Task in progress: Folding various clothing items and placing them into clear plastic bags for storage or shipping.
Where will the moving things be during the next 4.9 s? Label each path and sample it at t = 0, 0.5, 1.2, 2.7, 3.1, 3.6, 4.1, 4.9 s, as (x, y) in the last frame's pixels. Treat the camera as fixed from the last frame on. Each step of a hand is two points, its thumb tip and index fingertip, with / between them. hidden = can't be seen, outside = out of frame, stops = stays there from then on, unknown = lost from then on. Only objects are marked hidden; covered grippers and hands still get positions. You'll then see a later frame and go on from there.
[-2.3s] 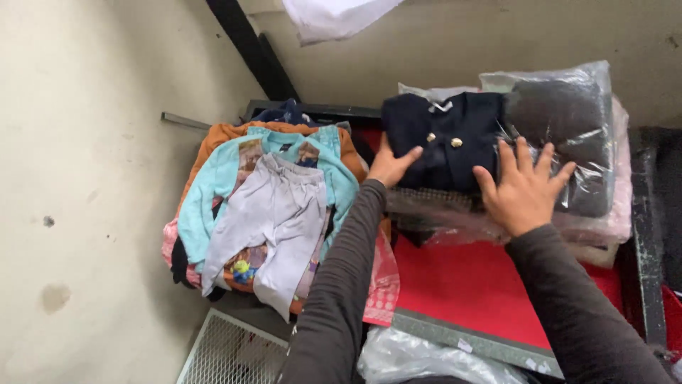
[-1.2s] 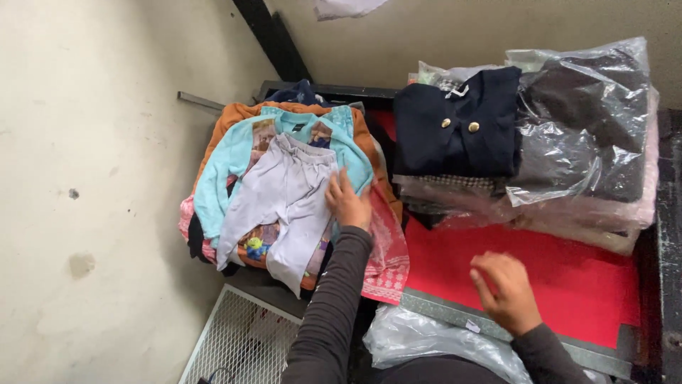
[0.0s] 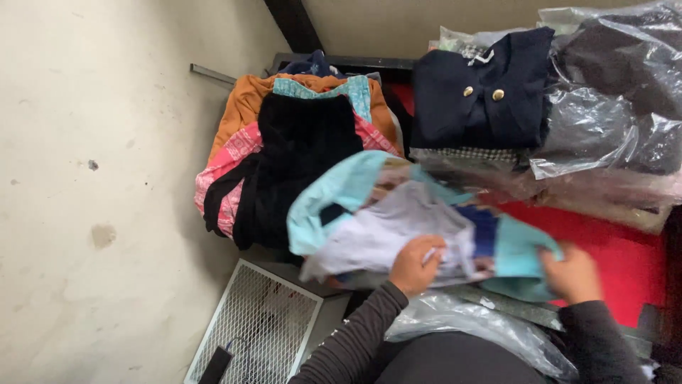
light gray child's pants: (389, 233) (499, 247) (481, 261) (489, 266) (511, 257) (486, 255) (479, 254) (497, 250)
turquoise Toy Story sweatshirt: (416, 219) (504, 219) (527, 232) (331, 185) stops
left hand: (439, 253)/(444, 246) (430, 257)/(423, 233) (449, 232)/(440, 198) (436, 232)/(437, 227) (430, 227)/(420, 210) (403, 277)/(409, 260) (424, 254)/(418, 227) (445, 243)/(441, 217)
right hand: (542, 251)/(547, 255) (651, 252)/(656, 241) (517, 277)/(520, 254) (538, 265)/(547, 259) (585, 276)/(588, 264) (556, 337)/(559, 310) (604, 263)/(596, 256) (572, 265)/(583, 248)

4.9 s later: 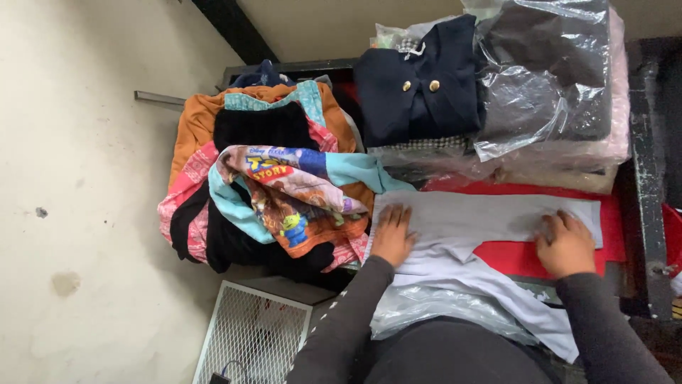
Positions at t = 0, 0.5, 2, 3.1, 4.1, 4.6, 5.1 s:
light gray child's pants: (464, 233) (466, 232) (497, 221) (489, 227) (476, 239) (507, 234) (514, 233)
left hand: (416, 234)/(410, 208) (388, 264)/(391, 264) (392, 219)/(377, 213) (387, 226)/(389, 227) (407, 239)/(396, 225) (471, 242)/(470, 227) (480, 244)/(478, 225)
right hand: (537, 235)/(545, 218) (540, 291)/(531, 291) (584, 236)/(605, 217) (569, 228)/(593, 227) (472, 257)/(481, 232) (500, 252)/(503, 227) (498, 254)/(538, 233)

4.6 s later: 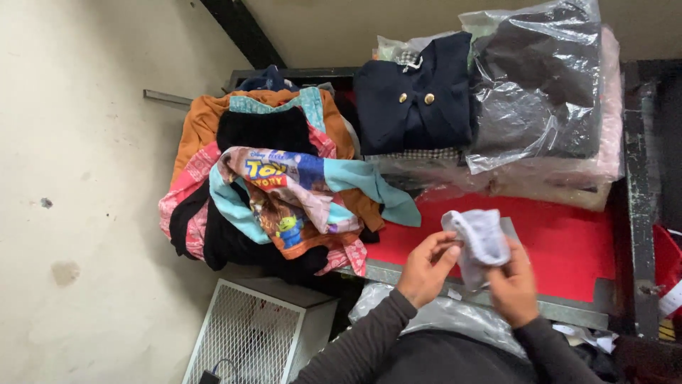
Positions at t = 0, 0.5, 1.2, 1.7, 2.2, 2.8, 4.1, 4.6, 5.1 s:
light gray child's pants: (480, 241) (499, 243) (551, 245) (568, 253) stops
turquoise Toy Story sweatshirt: (295, 196) (295, 196) (292, 193) (366, 214) (487, 227) (436, 242) (470, 272) (482, 279) (446, 245)
left hand: (456, 250)/(456, 236) (470, 254)/(468, 235) (354, 207)/(337, 191) (437, 250)/(446, 241) (387, 203)/(412, 207) (411, 225)/(412, 212) (393, 276)/(394, 245) (467, 309)/(460, 295) (371, 201)/(349, 185)
right hand: (486, 262)/(491, 237) (487, 264)/(527, 245) (511, 262)/(515, 233) (477, 241)/(446, 243) (489, 253)/(488, 248) (509, 265)/(505, 242) (525, 306)/(542, 290) (456, 254)/(464, 267) (467, 256)/(488, 224)

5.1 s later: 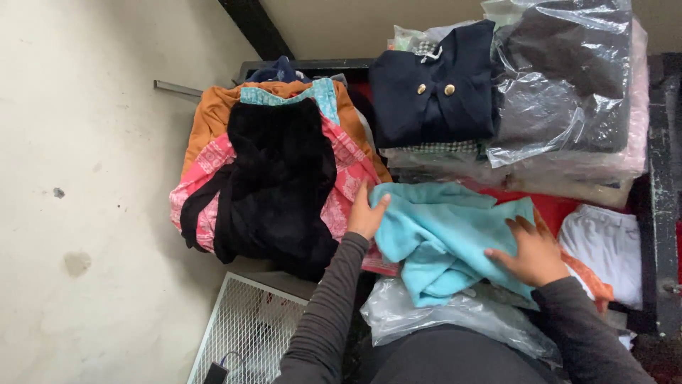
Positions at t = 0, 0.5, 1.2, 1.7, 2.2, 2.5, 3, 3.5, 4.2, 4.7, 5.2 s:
turquoise Toy Story sweatshirt: (464, 240) (480, 237) (497, 237) (493, 227) (485, 239) (475, 242) (487, 237) (486, 235) (493, 238) (489, 236) (496, 224)
left hand: (388, 195)/(364, 179) (387, 187)/(367, 163) (412, 240)/(395, 244) (385, 206)/(386, 211) (380, 277)/(386, 250) (404, 221)/(385, 219) (407, 192)/(402, 199) (429, 269)/(411, 236) (379, 276)/(401, 275) (402, 278)/(411, 275) (422, 239)/(395, 233)
right hand: (487, 252)/(508, 219) (566, 220)/(584, 215) (490, 303)/(512, 285) (521, 270)/(529, 259) (598, 326)/(577, 306) (551, 236)/(566, 218) (544, 242)/(550, 225) (493, 272)/(515, 231) (533, 318)/(546, 283) (570, 308)/(563, 305) (451, 281)/(448, 285)

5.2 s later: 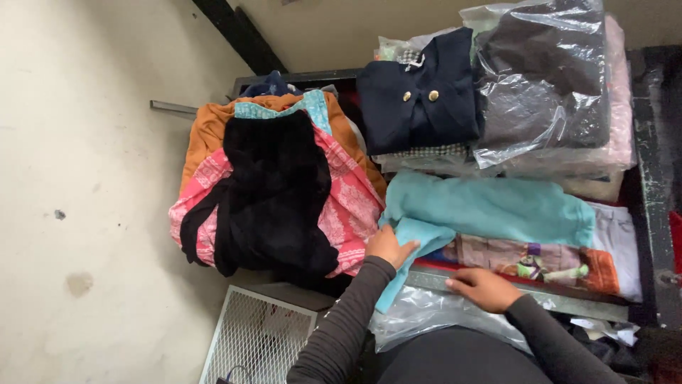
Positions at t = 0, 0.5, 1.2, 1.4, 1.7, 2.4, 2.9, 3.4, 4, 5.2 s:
turquoise Toy Story sweatshirt: (490, 224) (489, 228) (486, 221) (486, 220) (487, 222) (478, 239) (471, 242) (476, 248) (486, 259) (482, 250)
left hand: (418, 242)/(392, 237) (421, 244)/(416, 216) (394, 225)/(397, 216) (419, 245)/(407, 224) (402, 247)/(400, 238) (413, 215)/(396, 198) (393, 214)/(397, 199) (412, 213)/(403, 205) (392, 254)/(405, 249) (402, 209)/(389, 189)
right hand: (448, 283)/(446, 287) (475, 250)/(459, 251) (534, 219)/(530, 226) (522, 240)/(555, 213) (512, 275)/(502, 256) (529, 218)/(516, 203) (538, 239)/(547, 234) (483, 213)/(493, 203) (525, 270)/(518, 265) (570, 228)/(585, 220)

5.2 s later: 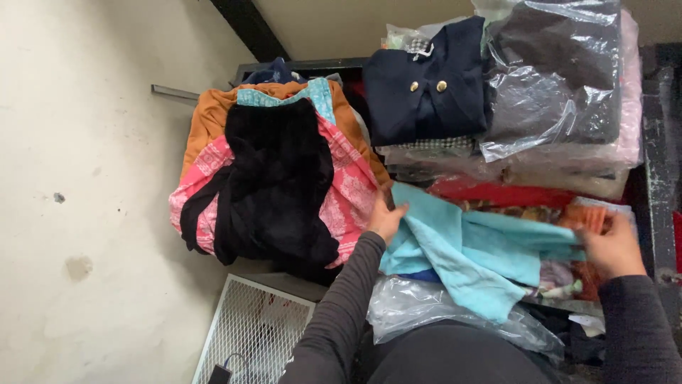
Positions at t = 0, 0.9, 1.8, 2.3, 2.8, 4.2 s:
left hand: (406, 202)/(393, 182) (402, 188)/(388, 174) (400, 196)/(391, 182) (401, 198)/(392, 183) (395, 193)/(388, 177) (431, 217)/(429, 203)
right hand: (575, 226)/(590, 218) (619, 211)/(608, 192) (592, 203)/(618, 188) (595, 204)/(615, 185) (567, 218)/(578, 210) (569, 218)/(592, 212)

